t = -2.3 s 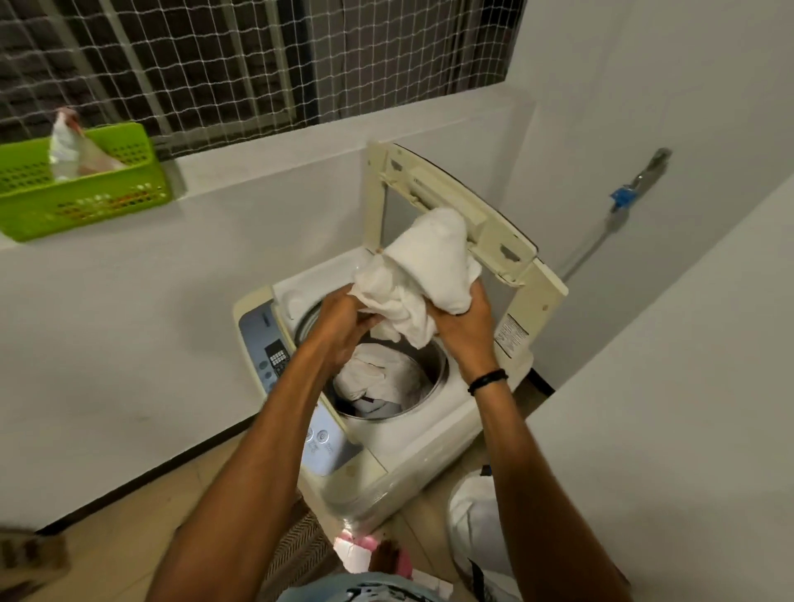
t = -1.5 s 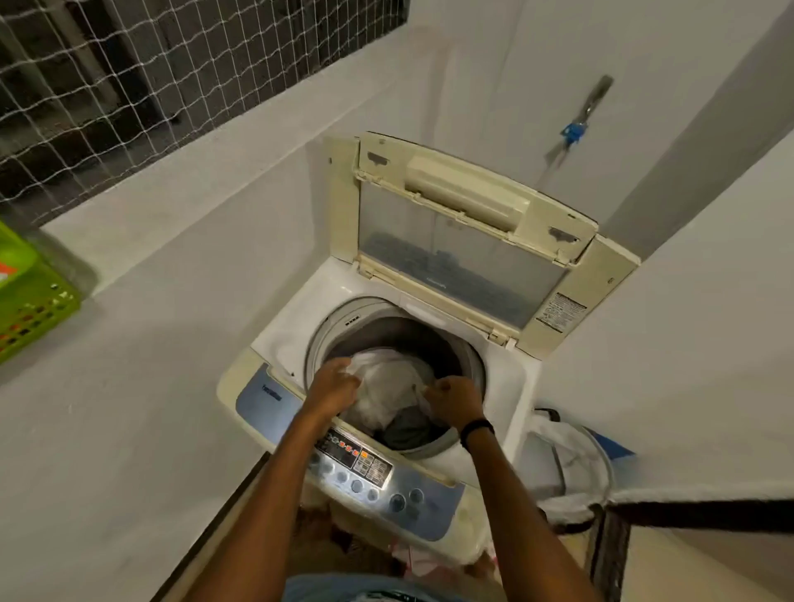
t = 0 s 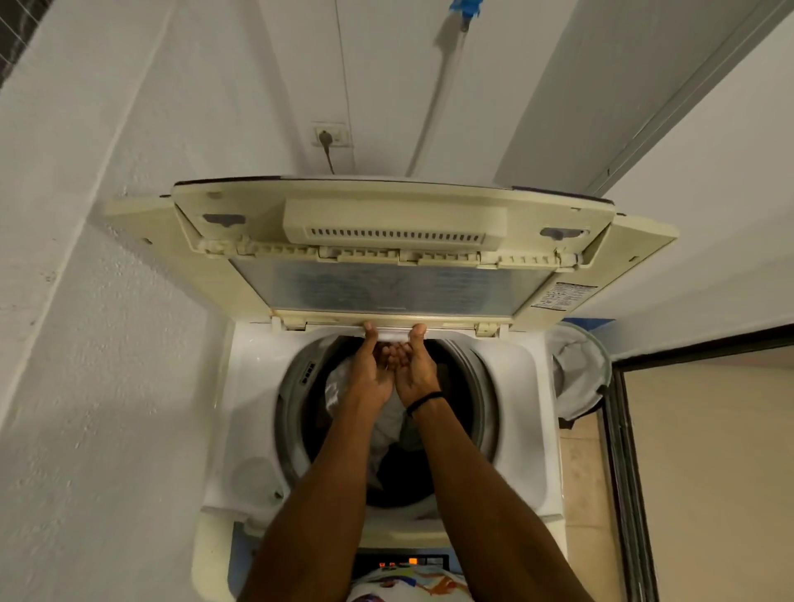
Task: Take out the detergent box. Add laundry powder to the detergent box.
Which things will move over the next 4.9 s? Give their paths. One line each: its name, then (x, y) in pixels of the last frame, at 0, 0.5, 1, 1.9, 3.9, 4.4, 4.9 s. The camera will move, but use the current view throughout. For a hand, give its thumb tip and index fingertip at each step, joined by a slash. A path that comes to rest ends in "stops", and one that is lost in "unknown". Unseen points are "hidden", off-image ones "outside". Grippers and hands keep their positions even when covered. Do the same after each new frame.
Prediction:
left hand: (377, 323)/(396, 332) (380, 328)/(394, 338) (384, 362)/(392, 368) (166, 476)/(182, 459) outside outside unknown
right hand: (412, 326)/(393, 344) (405, 331)/(392, 348) (400, 355)/(397, 364) (246, 463)/(240, 463) outside outside outside

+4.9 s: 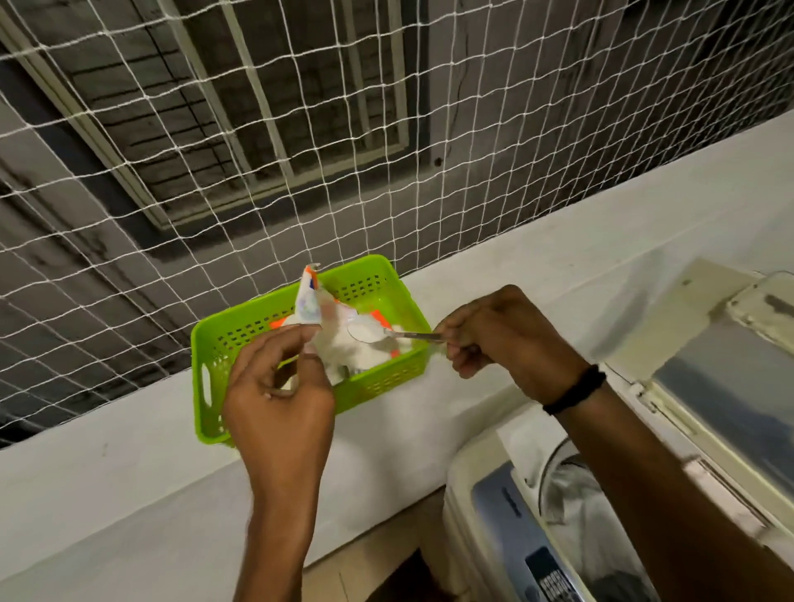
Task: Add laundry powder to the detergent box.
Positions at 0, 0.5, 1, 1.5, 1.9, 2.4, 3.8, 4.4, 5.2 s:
metal spoon: (397, 334) (629, 416) (785, 540) (759, 532) (726, 493) (386, 323) (373, 321) (566, 362) (772, 525)
left hand: (310, 355)/(318, 331) (544, 377)/(541, 359) (687, 452)/(678, 469) (689, 448)/(679, 476) (641, 379)/(637, 384) (268, 295)/(266, 280) (267, 312)/(262, 292) (499, 296)/(511, 288) (682, 432)/(678, 457)
right hand: (462, 336)/(450, 343) (698, 449)/(682, 452) outside/(791, 576) (759, 576)/(771, 564) (746, 498)/(742, 488) (429, 320)/(417, 315) (433, 322)/(411, 321) (661, 404)/(636, 387) outside

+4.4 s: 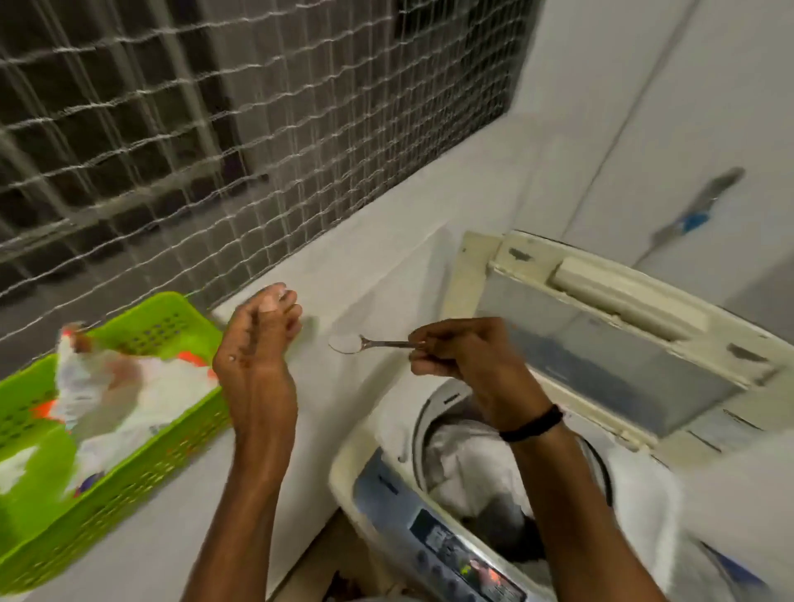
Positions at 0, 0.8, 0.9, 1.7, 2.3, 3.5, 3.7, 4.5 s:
metal spoon: (375, 344) (560, 411) (557, 416) (559, 414) (374, 325) (153, 376) (162, 370) (347, 342)
left hand: (288, 302)/(302, 291) (495, 367)/(500, 387) (496, 368)/(500, 390) (488, 368)/(497, 386) (279, 297)/(307, 291) outside/(1, 385) outside/(6, 368) (237, 292)/(275, 300)
right hand: (450, 353)/(429, 346) (582, 432)/(574, 421) (573, 440)/(568, 423) (575, 445)/(572, 426) (419, 346)/(410, 339) (207, 344)/(191, 356) (226, 343)/(205, 353) (397, 340)/(386, 338)

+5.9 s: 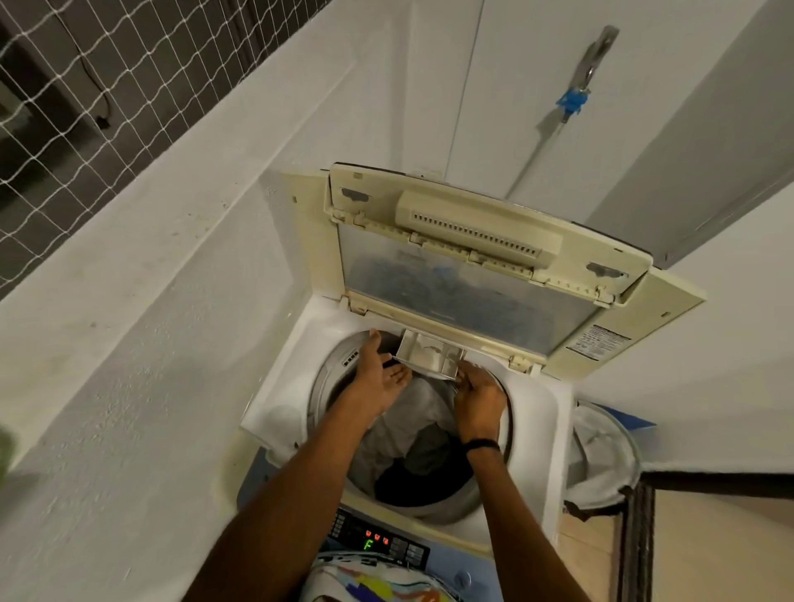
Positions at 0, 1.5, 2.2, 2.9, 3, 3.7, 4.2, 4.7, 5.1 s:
metal spoon: (448, 361) outside outside outside outside outside (238, 372) (433, 348) (448, 361)
left hand: (380, 330)/(399, 356) outside outside outside outside outside (100, 337)/(122, 335) (362, 314)/(365, 328) (390, 331)/(398, 352)
right hand: (462, 379)/(457, 365) outside outside outside outside outside (300, 375)/(285, 371) (465, 364)/(459, 358) (461, 378)/(460, 368)

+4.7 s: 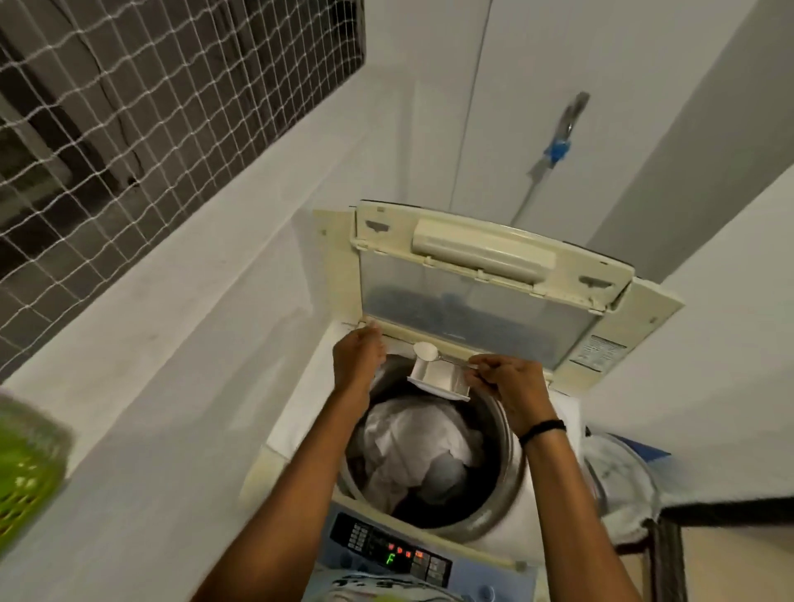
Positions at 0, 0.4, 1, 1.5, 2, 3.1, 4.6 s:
metal spoon: (447, 359) (460, 378) (453, 386) (457, 384) (401, 364) outside outside
left hand: (382, 329)/(385, 341) (405, 350)/(412, 372) (406, 354)/(413, 374) (400, 352)/(410, 372) (333, 335)/(343, 335) outside outside
right hand: (477, 373)/(472, 366) (473, 393)/(472, 384) (470, 410)/(462, 392) (471, 408)/(466, 388) (418, 382)/(418, 375) outside (41, 410)/(9, 422)

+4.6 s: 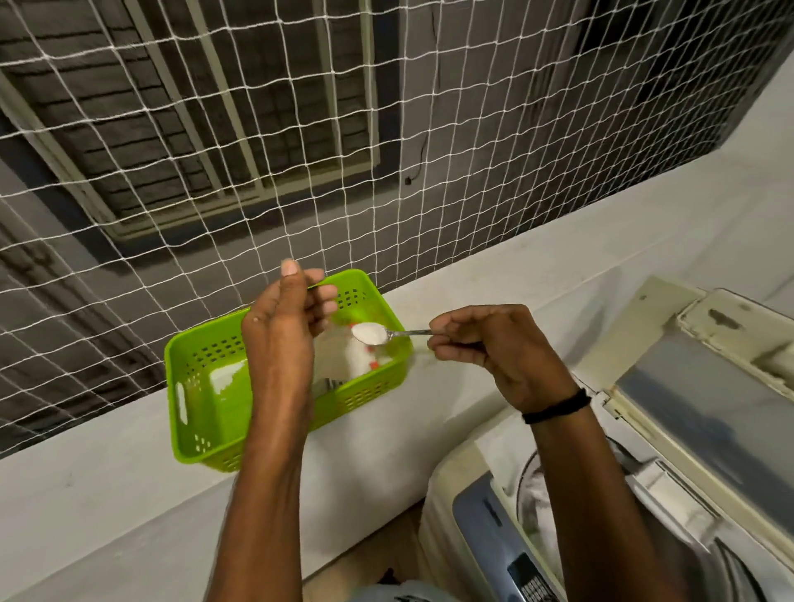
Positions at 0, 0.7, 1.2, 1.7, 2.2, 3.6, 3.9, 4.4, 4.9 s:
metal spoon: (399, 334) (643, 429) (731, 508) (715, 524) (722, 518) (351, 338) (311, 354) (309, 356) (340, 346)
left hand: (295, 262)/(330, 274) (588, 327)/(603, 352) (674, 434)/(675, 456) (661, 452)/(644, 476) (653, 439)/(643, 463) (246, 309)/(263, 354) (238, 301)/(262, 356) (216, 304)/(256, 337) (209, 299)/(251, 324)
right hand: (459, 335)/(441, 332) (700, 465)/(688, 449) (759, 549)/(760, 539) (726, 560)/(725, 538) (736, 549)/(729, 534) (362, 330)/(363, 328) (333, 335)/(334, 351) (348, 337)/(331, 347) (389, 336)/(369, 339)

